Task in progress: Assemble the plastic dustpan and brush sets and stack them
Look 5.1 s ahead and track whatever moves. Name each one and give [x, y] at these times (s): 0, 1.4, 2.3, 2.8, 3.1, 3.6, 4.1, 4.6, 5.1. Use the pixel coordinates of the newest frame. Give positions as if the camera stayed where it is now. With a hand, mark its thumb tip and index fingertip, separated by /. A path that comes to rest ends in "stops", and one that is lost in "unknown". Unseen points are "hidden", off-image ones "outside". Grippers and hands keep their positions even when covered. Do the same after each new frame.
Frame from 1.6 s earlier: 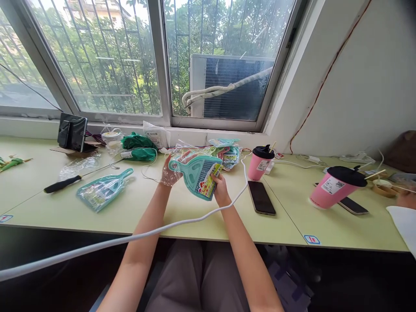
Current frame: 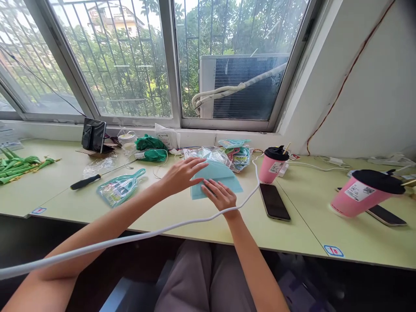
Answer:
teal dustpan and brush set: [215, 178] [213, 185] [220, 183] [213, 181] [212, 185] [211, 187] [209, 188] [210, 190] [211, 194]
clear plastic bag: [207, 159] [212, 168] [213, 167] [213, 169] [213, 172] [206, 173] [200, 178] [200, 180] [197, 183]
left hand: [205, 180]/[209, 169] [219, 176]/[221, 174] [219, 174]/[220, 176] [215, 165]/[220, 166] [217, 169]/[219, 170] [206, 181]/[211, 176] [207, 179]/[211, 175] [208, 182]/[214, 176] [213, 187]/[222, 178]
right hand: [206, 191]/[202, 186] [202, 190]/[195, 192] [207, 187]/[203, 187] [223, 180]/[219, 176] [225, 186]/[219, 176] [228, 177]/[226, 173] [217, 174]/[218, 176] [218, 176]/[217, 180] [221, 175]/[220, 185]

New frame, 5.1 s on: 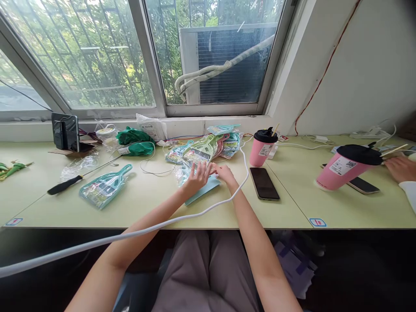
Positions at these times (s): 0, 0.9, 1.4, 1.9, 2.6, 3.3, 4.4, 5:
teal dustpan and brush set: [202, 185] [197, 185] [201, 190] [196, 194] [192, 190] [194, 190] [196, 196] [198, 196]
left hand: [203, 177]/[212, 167] [204, 188]/[204, 188] [204, 184]/[201, 185] [202, 181]/[199, 183] [187, 179]/[187, 182] [187, 180]/[187, 180] [186, 183]/[190, 183] [190, 181]/[192, 180]
right hand: [211, 164]/[211, 174] [205, 171]/[206, 174] [206, 169]/[207, 172] [204, 186]/[201, 181] [200, 180]/[200, 183] [197, 178]/[199, 181] [194, 179]/[193, 182] [195, 180]/[197, 183]

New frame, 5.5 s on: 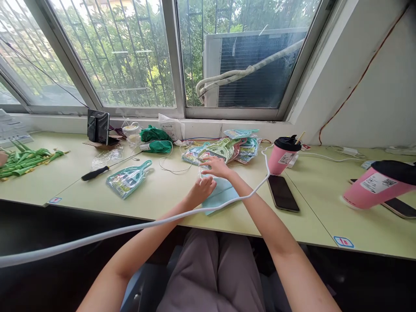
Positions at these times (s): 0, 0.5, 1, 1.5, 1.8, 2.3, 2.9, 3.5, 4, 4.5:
teal dustpan and brush set: [218, 196] [218, 199] [215, 198] [214, 199] [214, 198] [215, 196] [214, 189] [213, 171] [213, 181] [210, 178]
clear plastic bag: [207, 176] [202, 179] [201, 179] [201, 182] [201, 181] [205, 180] [207, 176] [186, 180] stops
left hand: [208, 184]/[212, 183] [208, 190]/[210, 192] [204, 186]/[204, 190] [196, 188]/[197, 192] [197, 191]/[198, 195] [186, 196]/[197, 186] [195, 186]/[205, 179] [210, 159]/[205, 159] [184, 145]/[184, 145] [192, 163]/[200, 164]
right hand: [202, 172]/[201, 167] [194, 172]/[195, 171] [194, 170]/[196, 170] [195, 168]/[196, 169] [195, 169]/[197, 170] [224, 204]/[217, 195] [230, 193]/[222, 190] [236, 167]/[225, 167] [223, 179]/[225, 176] [219, 174]/[219, 173]

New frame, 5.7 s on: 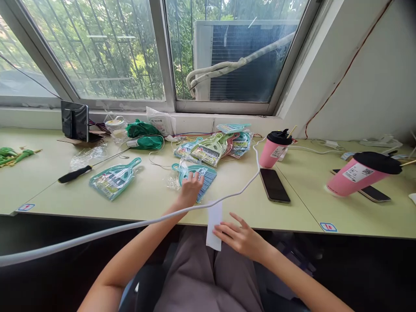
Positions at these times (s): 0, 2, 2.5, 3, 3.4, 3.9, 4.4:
teal dustpan and brush set: [197, 179] [185, 170] [180, 168] [180, 165] stops
colorful label card with white back: [214, 225] [190, 175] [183, 170] stops
left hand: [196, 183]/[201, 183] [186, 185]/[188, 188] [178, 179]/[183, 182] [176, 178]/[177, 180] [178, 178]/[181, 180] [183, 179]/[182, 181] [187, 177]/[183, 176]
right hand: [224, 243]/[211, 235] [202, 183]/[198, 187] [203, 175]/[201, 177] [198, 168]/[197, 170] [199, 163]/[196, 162] [199, 162]/[198, 159] [197, 165]/[198, 168]

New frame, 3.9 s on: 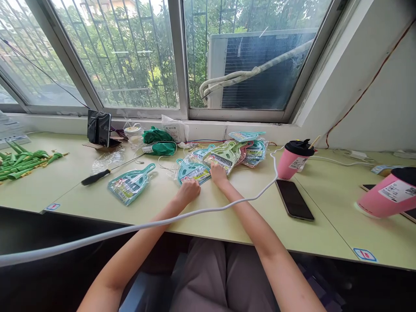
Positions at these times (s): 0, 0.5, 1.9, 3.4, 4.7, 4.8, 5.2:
teal dustpan and brush set: [193, 172] [193, 171] [196, 165] [199, 175] [240, 175] [239, 173] [233, 173]
colorful label card with white back: [198, 176] [198, 175] [202, 169] [203, 181] [247, 179] [247, 178] [240, 181]
left hand: [196, 186]/[195, 189] [200, 185]/[195, 183] [195, 174]/[191, 176] unknown
right hand: [212, 170]/[211, 166] [210, 172]/[210, 176] [207, 180]/[203, 181] [210, 176]/[213, 182] [252, 176]/[256, 175] [252, 174]/[254, 174] [244, 175]/[246, 164]

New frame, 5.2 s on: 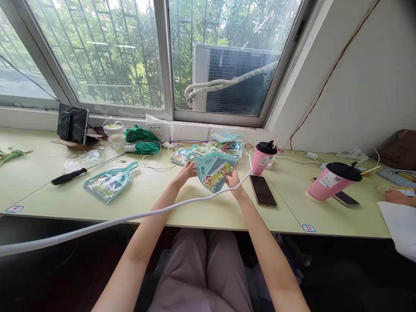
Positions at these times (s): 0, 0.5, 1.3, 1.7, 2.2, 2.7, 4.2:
left hand: [195, 161]/[197, 161] [198, 164]/[199, 164] [202, 167]/[203, 167] [199, 165]/[200, 166] [197, 164]/[197, 163] [179, 158]/[196, 158] [201, 167]/[201, 168]
right hand: [223, 171]/[225, 162] [222, 178]/[223, 169] [229, 172]/[232, 173] [222, 175]/[223, 174] [218, 177]/[224, 172] [222, 176]/[230, 174] [222, 175]/[222, 171]

